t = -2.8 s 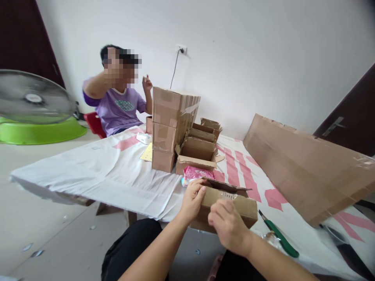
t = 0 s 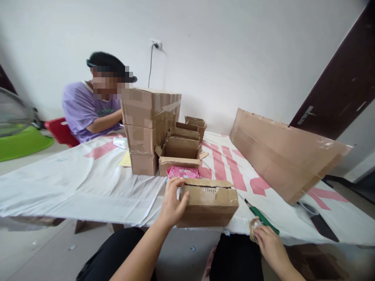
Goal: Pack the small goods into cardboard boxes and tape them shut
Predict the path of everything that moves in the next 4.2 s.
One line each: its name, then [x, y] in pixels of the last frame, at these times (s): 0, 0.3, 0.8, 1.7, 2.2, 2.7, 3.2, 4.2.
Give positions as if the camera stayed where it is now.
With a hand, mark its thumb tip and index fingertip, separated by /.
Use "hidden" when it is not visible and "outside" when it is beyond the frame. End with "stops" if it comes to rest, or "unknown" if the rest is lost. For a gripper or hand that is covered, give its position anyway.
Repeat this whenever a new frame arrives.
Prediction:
left hand: [186, 192]/[185, 182] [186, 193]/[185, 185] [184, 193]/[185, 187] [196, 208]/[196, 209] [189, 198]/[189, 193] [186, 195]/[191, 190] [186, 191]/[185, 178] [182, 188]/[180, 176]
right hand: [257, 233]/[253, 234] [256, 231]/[255, 233] [257, 232]/[251, 224] [230, 197]/[227, 189] [215, 200]/[212, 192] [214, 199]/[211, 192] [215, 197]/[211, 192] [217, 198]/[218, 180]

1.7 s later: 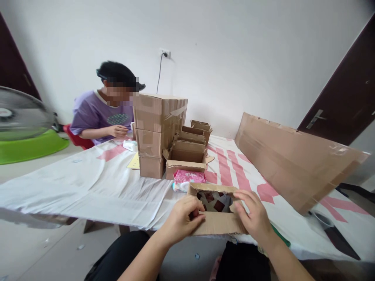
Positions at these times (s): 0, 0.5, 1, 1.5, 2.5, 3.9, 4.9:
small brown cardboard box: [216, 211] [210, 211] [209, 210] [208, 210] [213, 207] [216, 208] [210, 206]
left hand: [203, 213]/[203, 215] [196, 202]/[196, 198] [193, 199]/[197, 194] [192, 195]/[192, 182] [189, 192]/[186, 180] [186, 192]/[188, 184] [180, 209]/[185, 208]
right hand: [238, 203]/[234, 194] [222, 205]/[219, 197] [221, 205]/[217, 198] [221, 202]/[217, 198] [223, 204]/[224, 185] [238, 201]/[237, 193] [213, 204]/[211, 202]

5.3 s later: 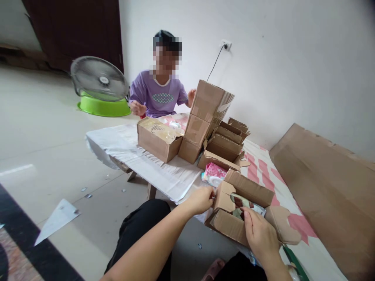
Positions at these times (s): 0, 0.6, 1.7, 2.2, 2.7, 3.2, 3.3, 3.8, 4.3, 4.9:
small brown cardboard box: [241, 212] [242, 213] [244, 209] [244, 210] [246, 210] [247, 212] [248, 214] [248, 216] [236, 206] [236, 206]
white pouch with brown diamonds: [244, 208] [244, 208] [244, 208] [244, 208] [244, 208] [241, 205] [240, 207] [244, 210] [285, 160] [305, 180]
left hand: [209, 200]/[213, 199] [206, 195]/[211, 196] [235, 205]/[234, 202] [236, 211]/[236, 208] [224, 193]/[222, 193] [234, 226]/[229, 216] [233, 225]/[229, 215] [231, 222]/[229, 215] [257, 176]/[252, 153] [297, 181]/[278, 164]
right hand: [247, 214]/[242, 209] [247, 214]/[242, 208] [246, 210]/[240, 209] [244, 211]/[239, 210] [243, 210]/[239, 209] [249, 208]/[247, 201] [250, 211]/[251, 206] [255, 216]/[256, 215] [294, 160]/[298, 158] [305, 193]/[307, 175]

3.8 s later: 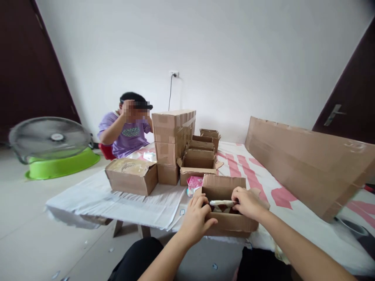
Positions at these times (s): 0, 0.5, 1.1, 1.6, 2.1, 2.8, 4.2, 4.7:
small brown cardboard box: [226, 208] [202, 170] stops
white pouch with brown diamonds: [223, 205] [232, 151] [240, 161] [234, 232] [198, 215] [199, 210] [198, 195] [199, 187]
left hand: [215, 220]/[211, 215] [217, 172]/[211, 156] [236, 165]/[226, 157] [229, 241]/[224, 227] [189, 213]/[183, 206] [187, 207]/[175, 194] [200, 211]/[202, 192] [202, 208]/[202, 190]
right hand: [235, 205]/[235, 204] [241, 149]/[243, 147] [248, 171]/[250, 157] [241, 232]/[239, 221] [207, 222]/[210, 207] [208, 221]/[212, 207] [212, 200]/[217, 195] [209, 204]/[212, 199]

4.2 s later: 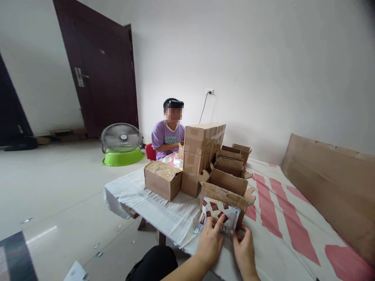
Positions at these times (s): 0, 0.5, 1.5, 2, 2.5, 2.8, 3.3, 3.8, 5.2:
green utility knife: outside outside outside outside outside outside outside outside [286, 255]
white pouch with brown diamonds: [219, 217] [221, 208] [220, 204] stops
small cardboard box with shiny tape: [163, 180] [163, 180] [162, 180] [162, 198] [172, 207] [198, 232] [253, 260] [256, 255] [253, 257]
left hand: [219, 238]/[223, 215] [221, 235]/[223, 212] [170, 182]/[172, 183] [171, 192]/[171, 187] [162, 192]/[157, 189] [185, 219]/[180, 213] [228, 232]/[224, 225] [226, 229]/[226, 214] [226, 228]/[226, 214]
right hand: [234, 229]/[241, 225] [229, 233]/[234, 227] [229, 234]/[231, 230] [228, 236]/[228, 236] [218, 236]/[222, 224] [208, 267]/[231, 230] outside/[302, 273] outside [297, 258]/[281, 247]

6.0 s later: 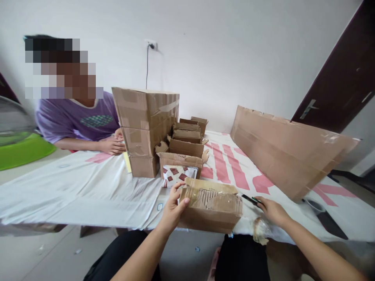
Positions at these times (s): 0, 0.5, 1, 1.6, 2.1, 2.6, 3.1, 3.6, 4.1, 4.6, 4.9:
green utility knife: [254, 202] [261, 208] [261, 208] [261, 208] [261, 208] [261, 208] [261, 208] [261, 208] [261, 208] [261, 208] hidden
left hand: [188, 197]/[191, 191] [188, 196]/[192, 193] [188, 196]/[193, 193] [188, 195]/[192, 190] [188, 195]/[192, 190] [189, 195]/[192, 189] [189, 196]/[192, 191] [187, 196]/[185, 182] [187, 195]/[191, 186] stops
right hand: [259, 202]/[254, 199] [248, 189]/[243, 188] [227, 199]/[224, 199] [224, 189]/[223, 192] [230, 181]/[228, 182] [227, 181]/[225, 184] [263, 225]/[258, 226] [269, 224]/[262, 220] [231, 186]/[225, 184] [229, 187]/[225, 190] [228, 188]/[227, 191]

